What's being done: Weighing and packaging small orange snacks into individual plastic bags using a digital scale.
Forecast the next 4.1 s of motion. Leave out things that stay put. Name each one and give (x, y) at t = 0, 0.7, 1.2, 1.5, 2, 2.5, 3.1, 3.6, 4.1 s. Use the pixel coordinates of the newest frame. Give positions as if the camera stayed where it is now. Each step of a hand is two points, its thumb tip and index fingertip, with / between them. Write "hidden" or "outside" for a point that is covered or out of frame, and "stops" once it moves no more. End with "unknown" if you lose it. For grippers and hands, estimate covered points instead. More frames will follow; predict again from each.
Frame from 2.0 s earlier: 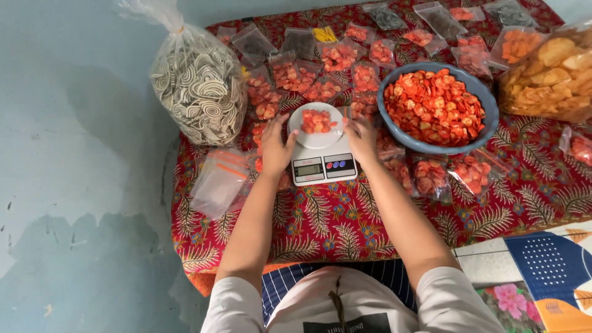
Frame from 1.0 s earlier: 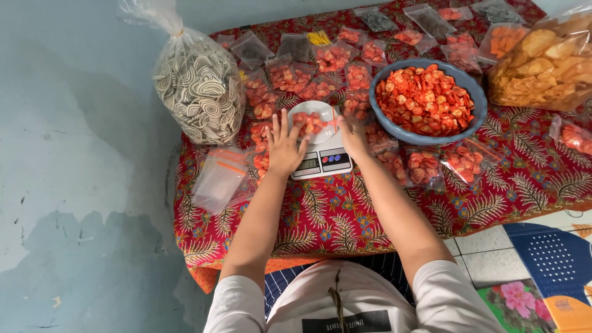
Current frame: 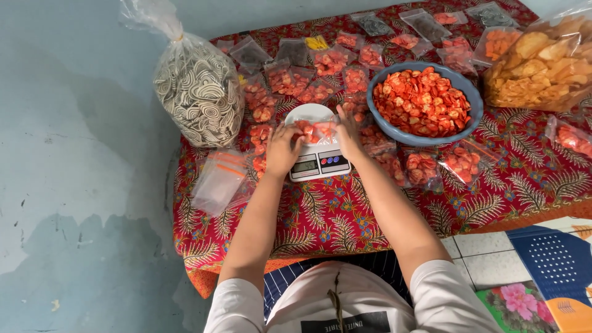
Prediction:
left hand: (303, 138)/(301, 133) (304, 140)/(301, 129) (305, 141)/(301, 129) (304, 141)/(301, 129) (304, 138)/(303, 125) (306, 142)/(301, 124) (304, 140)/(298, 121) (294, 141)/(287, 126) (290, 137)/(287, 117)
right hand: (332, 126)/(323, 122) (316, 131)/(317, 127) (320, 127)/(322, 130) (327, 129)/(327, 124) (327, 129)/(327, 125) (329, 129)/(325, 123) (335, 124)/(326, 127) (329, 118)/(332, 112) (346, 109)/(353, 109)

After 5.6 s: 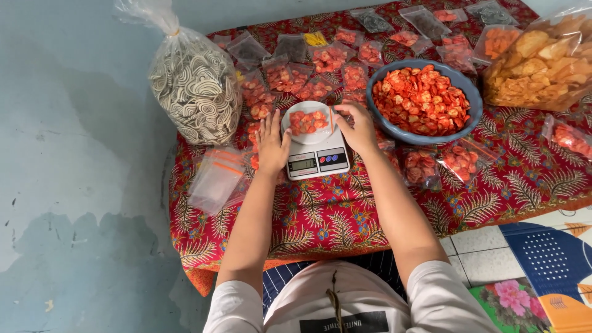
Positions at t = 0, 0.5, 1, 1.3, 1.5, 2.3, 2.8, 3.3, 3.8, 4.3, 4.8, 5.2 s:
small orange snack piece: hidden hidden hidden hidden hidden hidden (383, 97) (344, 106) (344, 113) (334, 121) (331, 126) hidden
left hand: (289, 130)/(278, 109) (290, 130)/(278, 111) (291, 130)/(280, 111) (292, 130)/(281, 113) (291, 130)/(280, 112) (292, 131)/(282, 113) (291, 132)/(281, 113) (291, 132)/(281, 113) (292, 134)/(287, 114) (291, 135)/(294, 119) (292, 137)/(295, 122) (296, 138)/(300, 127)
right hand: (335, 116)/(336, 107) (381, 100)/(383, 88) (372, 103)/(388, 108) (373, 103)/(388, 105) (372, 106)/(385, 107) (375, 105)/(386, 108) (383, 96)/(386, 85) (346, 110)/(352, 106) (346, 114)/(350, 108) (337, 120)/(339, 116) (342, 113)/(337, 119) (337, 117)/(332, 125)

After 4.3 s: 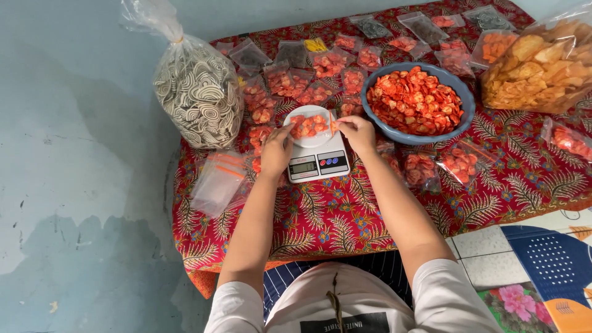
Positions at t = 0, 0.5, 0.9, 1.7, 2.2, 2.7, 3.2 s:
right hand: (337, 124)/(340, 120) (342, 117)/(337, 123) (337, 121)/(332, 129) (335, 124)/(328, 123) (345, 116)/(339, 126) (325, 144)/(333, 132) (336, 122)/(341, 124)

